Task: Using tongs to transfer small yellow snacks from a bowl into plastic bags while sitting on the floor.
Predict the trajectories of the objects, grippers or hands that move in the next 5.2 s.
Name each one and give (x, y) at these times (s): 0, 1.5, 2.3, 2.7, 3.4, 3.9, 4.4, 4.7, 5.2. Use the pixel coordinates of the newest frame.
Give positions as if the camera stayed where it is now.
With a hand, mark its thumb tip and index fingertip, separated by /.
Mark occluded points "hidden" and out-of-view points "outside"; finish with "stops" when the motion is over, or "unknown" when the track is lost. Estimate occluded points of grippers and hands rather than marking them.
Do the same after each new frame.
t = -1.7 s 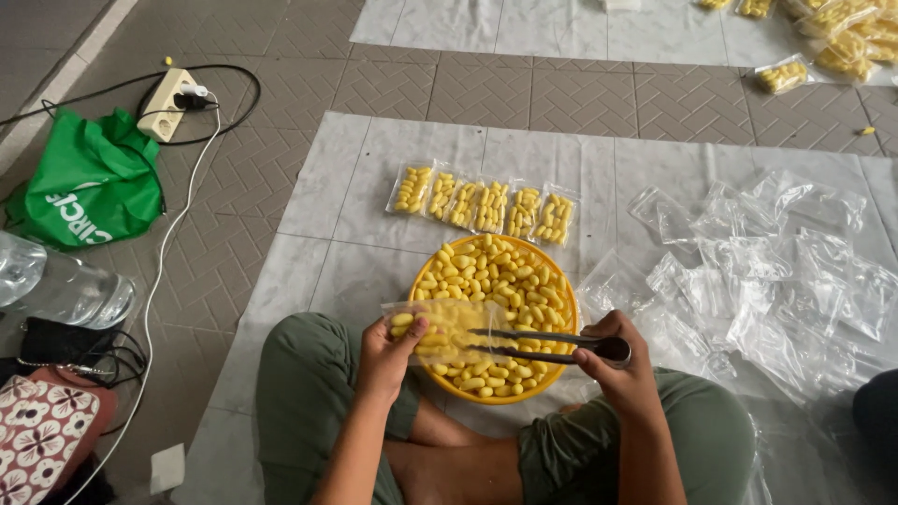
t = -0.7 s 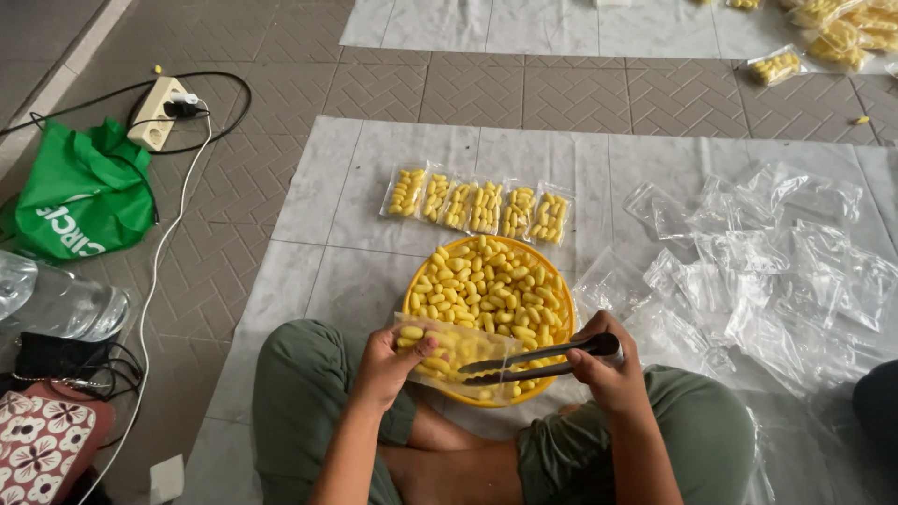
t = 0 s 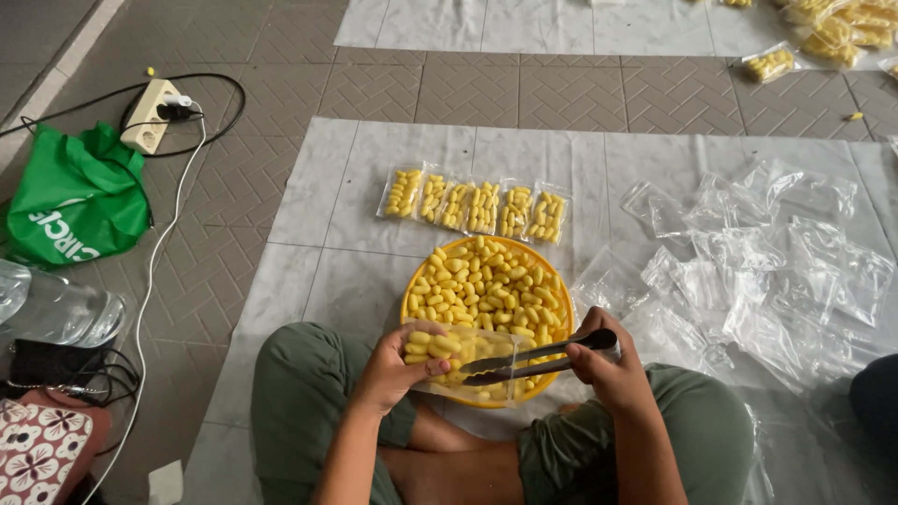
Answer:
metal tongs: (539, 359) (547, 299) (541, 313) (535, 314) (541, 324) (557, 311) (552, 332) (526, 355) (527, 353)
clear plastic bag of yellow snacks: (457, 359) (406, 326) (381, 321) (382, 321) (370, 320) (385, 323) (415, 337) (437, 357) (447, 358)
left hand: (449, 363)/(443, 337) (393, 334)/(381, 317) (368, 332)/(363, 316) (371, 331)/(368, 317) (360, 331)/(356, 322) (373, 332)/(370, 318) (397, 345)/(383, 326) (423, 364)/(413, 335) (430, 361)/(421, 337)
right hand: (567, 344)/(589, 351) (543, 305)/(573, 319) (532, 327)/(562, 330) (523, 324)/(551, 332) (531, 345)/(556, 339) (570, 317)/(591, 328) (595, 321)/(603, 334) (552, 347)/(572, 352) (552, 347)/(575, 349)

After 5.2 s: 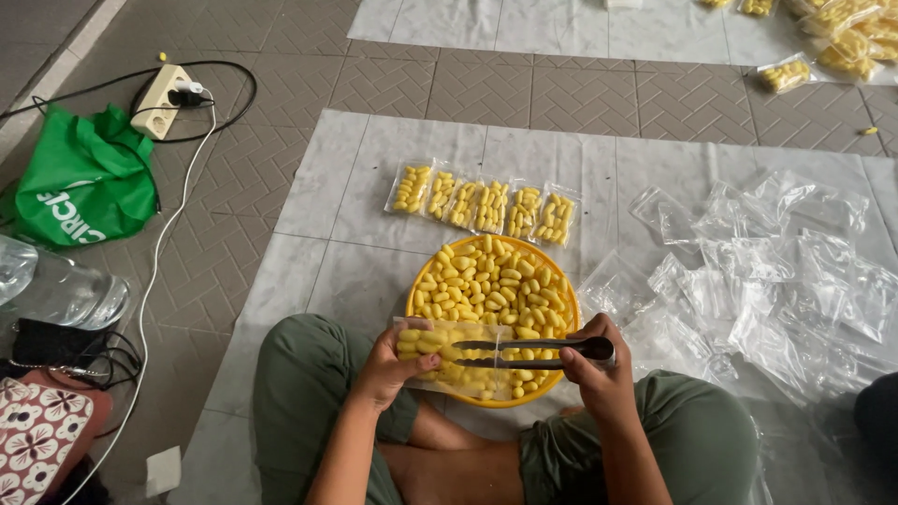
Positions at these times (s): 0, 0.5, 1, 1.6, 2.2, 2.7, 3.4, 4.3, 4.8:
metal tongs: (535, 353) (531, 363) (535, 344) (514, 325) (521, 323) (548, 328) (538, 333) (543, 310) (517, 311)
clear plastic bag of yellow snacks: (452, 355) (451, 364) (429, 346) (379, 321) (381, 322) (405, 328) (442, 339) (404, 319) (410, 322)
left hand: (435, 358)/(427, 333) (442, 360)/(440, 337) (416, 342)/(417, 332) (365, 323)/(368, 315) (371, 324)/(372, 315) (402, 329)/(395, 317) (436, 337)/(429, 321) (384, 320)/(388, 312) (397, 324)/(399, 318)
right hand: (561, 348)/(584, 352) (547, 370)/(564, 354) (558, 354)/(576, 343) (512, 331)/(544, 335) (524, 326)/(550, 331) (575, 317)/(593, 337) (569, 326)/(582, 339) (546, 315)/(568, 322) (511, 323)/(540, 327)

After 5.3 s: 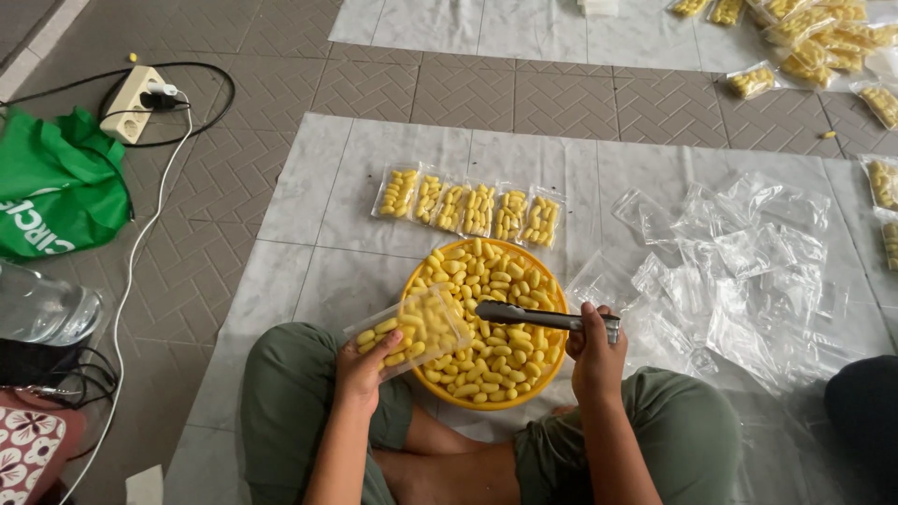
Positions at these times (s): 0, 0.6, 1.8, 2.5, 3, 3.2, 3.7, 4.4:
metal tongs: (546, 318) (528, 343) (555, 311) (526, 324) (555, 317) (547, 323) (528, 340) (527, 345)
clear plastic bag of yellow snacks: (410, 332) (433, 347) (415, 329) (396, 319) (419, 333) (422, 335) (435, 346) (434, 348)
left hand: (403, 331)/(390, 327) (426, 346)/(419, 329) (403, 331)/(403, 319) (382, 319)/(392, 326) (411, 328)/(401, 329) (414, 332)/(402, 330) (427, 340)/(415, 331) (431, 340)/(420, 335)
right hand: (588, 305)/(591, 329) (553, 323)/(572, 342) (560, 318)/(587, 326) (515, 328)/(539, 329) (595, 305)/(602, 326) (585, 307)/(597, 328) (552, 327)/(576, 342) (553, 335)/(577, 350)

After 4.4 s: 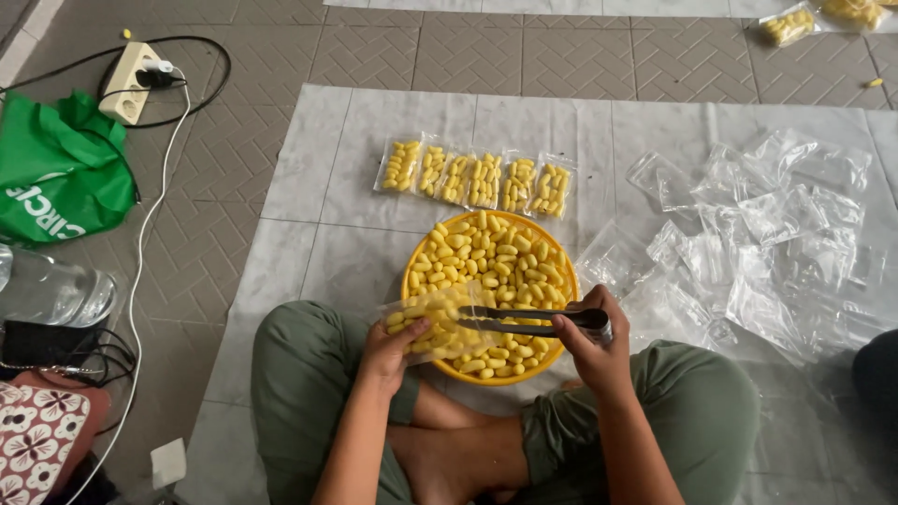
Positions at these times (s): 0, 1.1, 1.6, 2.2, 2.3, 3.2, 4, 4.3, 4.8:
metal tongs: (532, 321) (537, 266) (546, 269) (555, 305) (567, 297) (543, 327) (537, 305) (526, 313) (513, 313)
clear plastic bag of yellow snacks: (438, 324) (413, 302) (417, 298) (422, 313) (425, 310) (442, 333) (445, 282) (418, 288) (414, 291)
left hand: (435, 317)/(424, 312) (397, 303)/(397, 308) (401, 302)/(400, 295) (419, 313)/(410, 299) (414, 312)/(406, 300) (433, 330)/(433, 318) (401, 305)/(424, 292) (429, 305)/(436, 290) (428, 303)/(430, 296)
right hand: (559, 310)/(585, 325) (544, 257)/(570, 275) (573, 266)/(586, 287) (594, 289)/(610, 307) (608, 286)/(620, 302) (574, 309)/(599, 321) (571, 302)/(591, 315) (556, 307)/(583, 321) (539, 310)/(563, 326)

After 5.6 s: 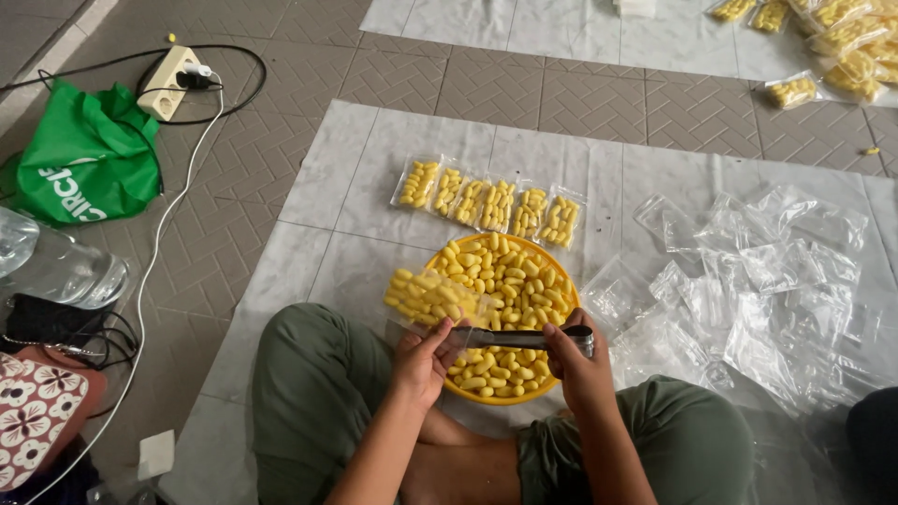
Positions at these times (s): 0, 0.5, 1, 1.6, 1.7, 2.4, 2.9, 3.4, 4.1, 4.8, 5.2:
metal tongs: (519, 338) (563, 319) (527, 307) (523, 326) (524, 329) (519, 331) (521, 328) (546, 320) stops
clear plastic bag of yellow snacks: (436, 303) (392, 299) (390, 302) (414, 310) (419, 308) (407, 306) (422, 310) (394, 304) (461, 316) (478, 308) (477, 309)
left hand: (449, 322)/(456, 313) (405, 309)/(402, 301) (397, 303)/(402, 304) (432, 319)/(428, 313) (438, 319)/(430, 313) (425, 312)/(423, 303) (440, 317)/(436, 311) (408, 305)/(404, 311) (505, 367)/(471, 317) (498, 375)/(474, 315) (492, 374)/(470, 311)
right hand: (546, 328)/(569, 345) (575, 316)/(596, 336) (523, 312)/(550, 325) (551, 320)/(571, 345) (550, 322)/(568, 346) (547, 330)/(566, 354) (558, 325)/(573, 351) (552, 315)/(576, 324) (513, 348)/(513, 357) (522, 347)/(526, 355) (502, 363)/(503, 380)

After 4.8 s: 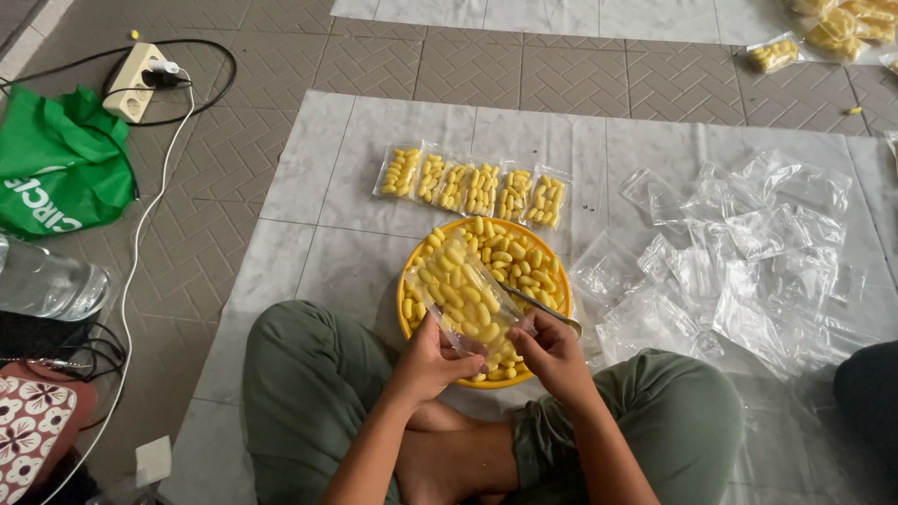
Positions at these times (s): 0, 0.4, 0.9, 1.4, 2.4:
clear plastic bag of yellow snacks: (466, 295) (464, 296) (466, 296) (465, 294) (483, 352)
left hand: (489, 360)/(462, 302) (483, 360)/(458, 298) (493, 361)/(469, 312) (482, 355)/(467, 310) (439, 360)/(451, 350)
right hand: (511, 331)/(516, 338) (492, 348)/(494, 364) (496, 348)/(501, 368) (495, 355)/(498, 375) (513, 354)/(507, 336)

